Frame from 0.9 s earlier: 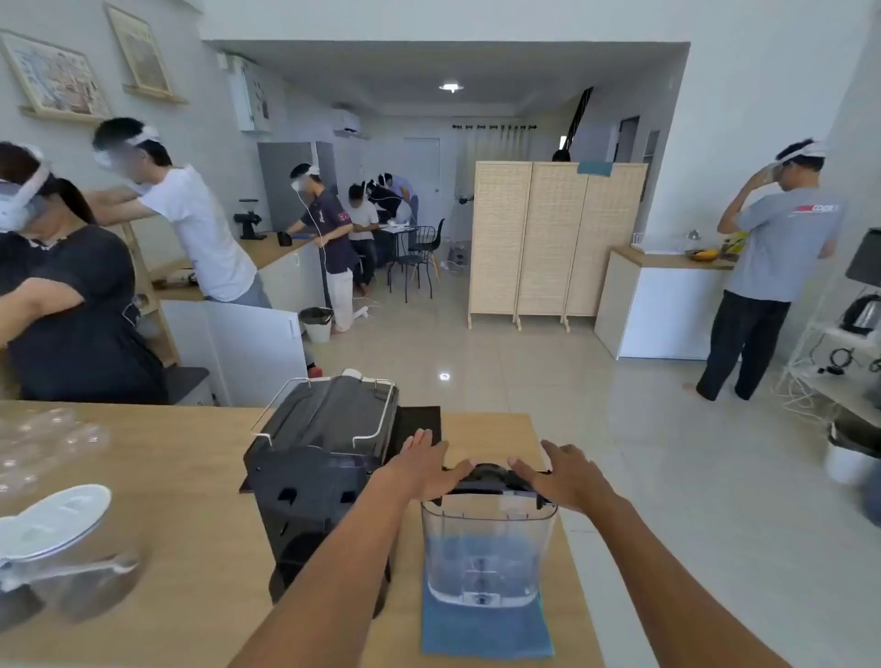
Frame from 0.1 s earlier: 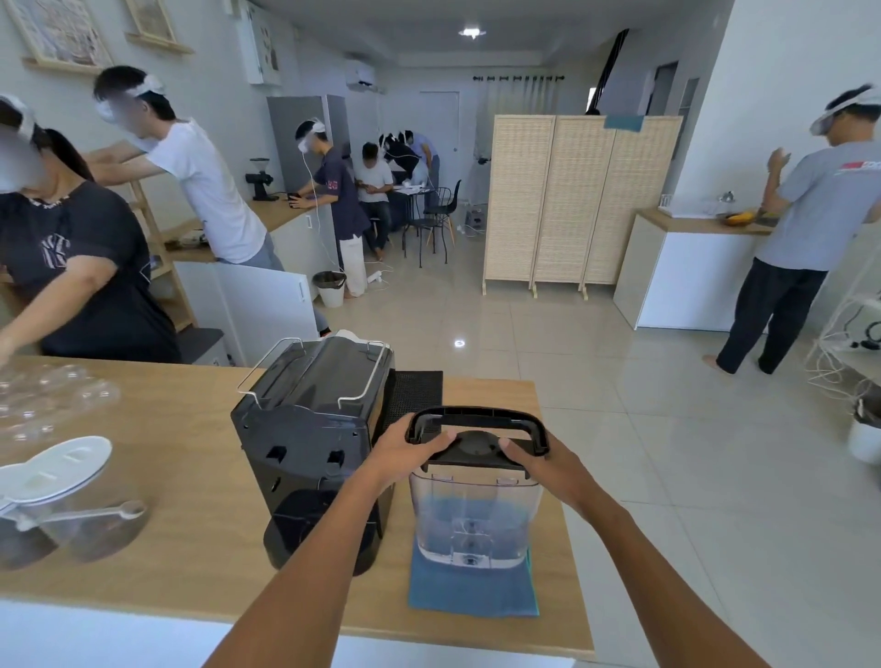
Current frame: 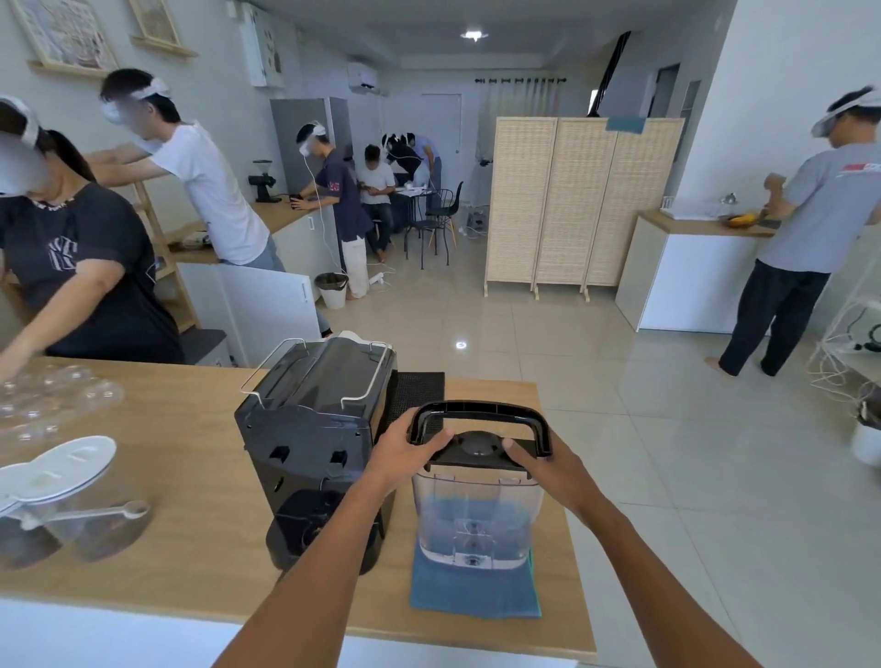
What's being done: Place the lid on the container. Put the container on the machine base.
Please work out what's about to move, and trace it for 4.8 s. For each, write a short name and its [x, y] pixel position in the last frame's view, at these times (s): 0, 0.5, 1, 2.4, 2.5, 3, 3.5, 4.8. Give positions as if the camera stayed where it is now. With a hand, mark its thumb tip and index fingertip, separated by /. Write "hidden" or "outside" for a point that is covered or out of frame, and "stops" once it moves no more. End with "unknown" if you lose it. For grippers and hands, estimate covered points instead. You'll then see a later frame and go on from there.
clear water tank with black hinged lid: [476, 507] [477, 507] [476, 504] [439, 496] [416, 496] [299, 485] [302, 475] [344, 483]
left hand: [455, 429]/[437, 416] [463, 429]/[435, 398] [452, 406]/[440, 390] [408, 506]/[375, 424] [381, 506]/[347, 426] [255, 482]/[226, 405] [258, 464]/[231, 399] [244, 584]/[247, 542]
right hand: [503, 440]/[515, 420] [519, 414]/[518, 410] [523, 414]/[522, 406] [463, 502]/[500, 423] [439, 500]/[476, 421] [304, 480]/[362, 406] [307, 465]/[353, 405] [354, 592]/[413, 563]

